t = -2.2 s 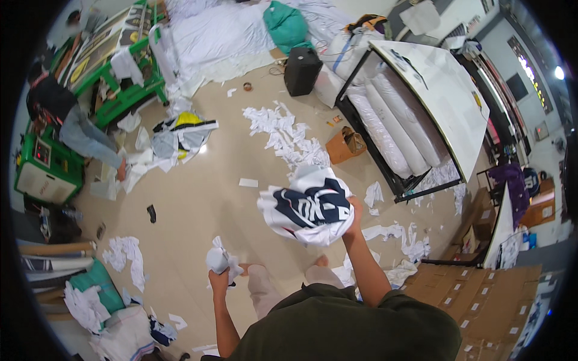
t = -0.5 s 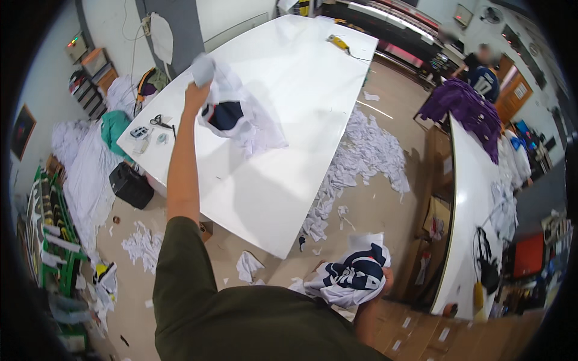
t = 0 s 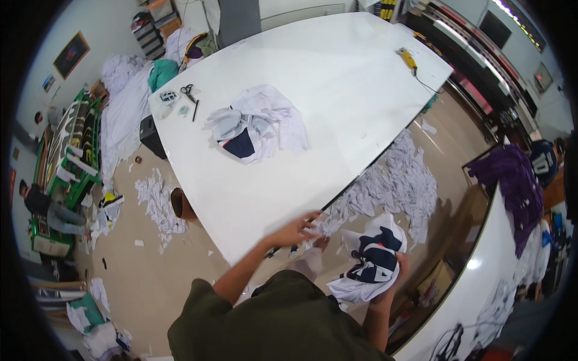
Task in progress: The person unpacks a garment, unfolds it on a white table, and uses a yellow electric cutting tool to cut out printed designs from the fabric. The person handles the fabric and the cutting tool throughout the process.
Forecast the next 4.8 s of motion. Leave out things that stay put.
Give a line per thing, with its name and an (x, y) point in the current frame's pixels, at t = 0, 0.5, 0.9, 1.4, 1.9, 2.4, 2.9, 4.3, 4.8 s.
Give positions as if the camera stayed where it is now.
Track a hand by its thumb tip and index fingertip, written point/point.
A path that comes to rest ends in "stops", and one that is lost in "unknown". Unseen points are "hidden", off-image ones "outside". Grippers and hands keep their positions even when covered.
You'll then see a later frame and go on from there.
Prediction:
white fabric with navy DK 21 bands: (357, 287) (350, 125) (325, 102) (343, 82) (386, 32) (390, 44) (352, 56) (343, 75) (343, 78)
navy jersey panel with red and white stripes: (377, 257) (315, 117) (273, 114) (273, 129) (275, 125) stops
left hand: (311, 233)/(313, 210) (271, 108)/(274, 109) (237, 97)/(235, 99) (261, 123)/(249, 118) (353, 63)/(345, 57) (336, 74)/(334, 75) (300, 37)/(293, 29) (311, 80)/(297, 76) (308, 81)/(295, 77)
right hand: (396, 255)/(389, 249) (358, 82)/(344, 84) (348, 111)/(351, 102) (357, 76)/(358, 77) (387, 7)/(385, 12) (411, 5)/(411, 6) (385, 46)/(385, 44) (380, 72)/(377, 68) (375, 72)/(373, 70)

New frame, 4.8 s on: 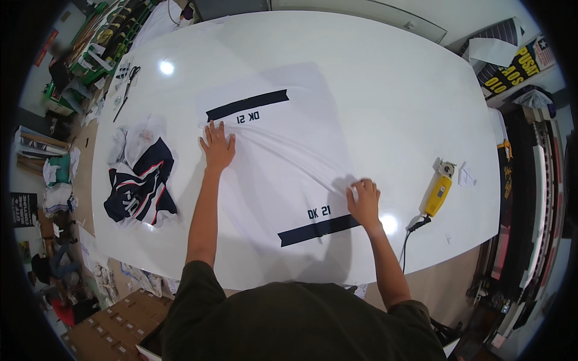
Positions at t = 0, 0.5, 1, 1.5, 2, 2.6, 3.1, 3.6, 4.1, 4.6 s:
white fabric with navy DK 21 bands: (282, 167) (279, 165) (287, 109) (277, 118) (275, 140) (274, 148) stops
yellow electric fabric cutter: (439, 191) (439, 191) (439, 191) (434, 184) (406, 220) (364, 254) (357, 240) (358, 233) (357, 227) (357, 222)
left hand: (234, 137)/(222, 122) (241, 118)/(228, 106) (258, 129)/(245, 109) (249, 198)/(228, 176) (284, 218)/(265, 197) (279, 239)/(263, 215) unknown
right hand: (349, 192)/(353, 184) (302, 117)/(302, 104) (404, 134)/(412, 127) (431, 186)/(430, 195) (404, 230)/(407, 226) (363, 279)/(378, 264) (353, 263)/(369, 248) (355, 254)/(369, 239) (352, 249)/(367, 234) (347, 244)/(364, 233)

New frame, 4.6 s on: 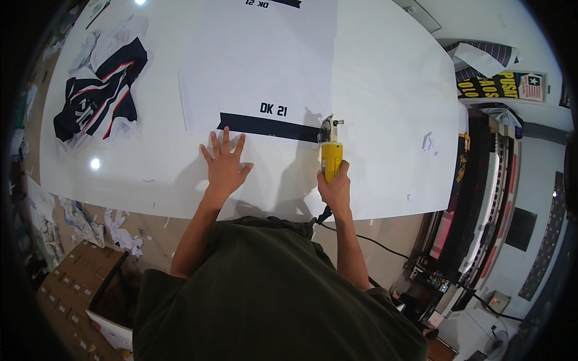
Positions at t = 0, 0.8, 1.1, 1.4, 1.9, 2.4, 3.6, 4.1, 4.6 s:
white fabric with navy DK 21 bands: (264, 60) (263, 57) (247, 71) (245, 78) (244, 77) hidden (236, 81) (235, 77) (234, 75)
yellow electric fabric cutter: (331, 153) (343, 123) (354, 138) (339, 185) (326, 166) (323, 159) (294, 118) (291, 93) (291, 69)
left hand: (249, 166)/(242, 136) (250, 165)/(241, 136) (225, 174)/(209, 150) (262, 166)/(235, 140) (262, 172)/(235, 143) unknown
right hand: (322, 172)/(339, 164) (331, 138)/(349, 134) (345, 155)/(362, 144) (337, 201)/(350, 182) (327, 183)/(337, 164) (324, 176)/(334, 155) (295, 137)/(313, 123) (292, 111)/(311, 102) (290, 86)/(311, 78)

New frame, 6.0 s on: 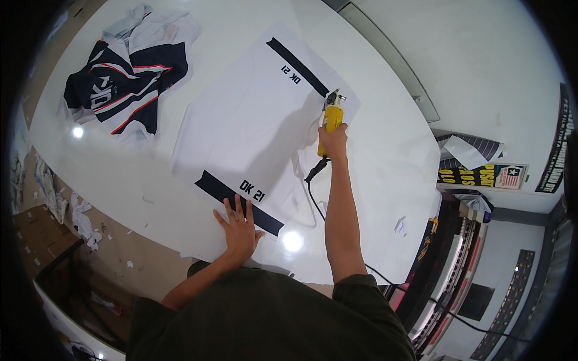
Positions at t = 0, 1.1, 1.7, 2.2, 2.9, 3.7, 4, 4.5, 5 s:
white fabric with navy DK 21 bands: hidden (259, 132) (239, 134) (232, 143) (220, 174) (219, 172) (220, 172) (221, 171) hidden
yellow electric fabric cutter: (332, 118) (338, 104) (370, 110) (373, 175) (300, 234) (298, 212) (298, 193) (297, 164) (296, 135)
right hand: (320, 128)/(338, 127) (325, 111)/(344, 114) (357, 109)/(370, 117) (362, 181)/(372, 182) (298, 253)/(313, 238) (294, 230)/(310, 217) (294, 213)/(309, 199) (292, 184)/(307, 173) (291, 155)/(306, 145)

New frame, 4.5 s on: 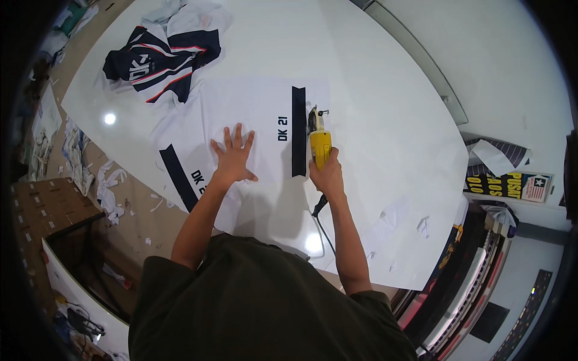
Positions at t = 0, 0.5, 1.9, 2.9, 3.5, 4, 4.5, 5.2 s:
white fabric with navy DK 21 bands: (246, 144) hidden (355, 161) (300, 114) (302, 114) (300, 110) stops
yellow electric fabric cutter: (320, 143) (320, 115) (397, 235) (354, 187) (307, 214) (311, 204) (317, 192) (325, 170)
right hand: (314, 162)/(329, 153) (314, 133)/(329, 126) (389, 238)/(394, 238) (344, 198)/(357, 195) (296, 230)/(317, 224) (298, 218)/(319, 214) (306, 207)/(325, 201) (318, 186)/(334, 177)

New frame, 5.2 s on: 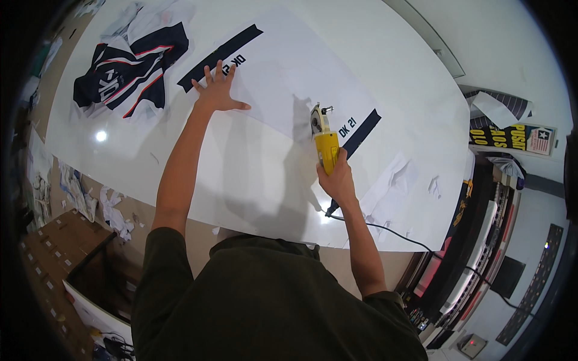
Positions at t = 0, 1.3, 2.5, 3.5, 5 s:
white fabric with navy DK 21 bands: (284, 86) (281, 87) hidden (270, 87) (210, 109)
yellow electric fabric cutter: (326, 145) (318, 111) (304, 82) (296, 69) (377, 107)
right hand: (321, 164)/(337, 151) (320, 133)/(333, 116) (308, 102)/(319, 85) (290, 86)/(309, 76) (368, 115)/(376, 113)

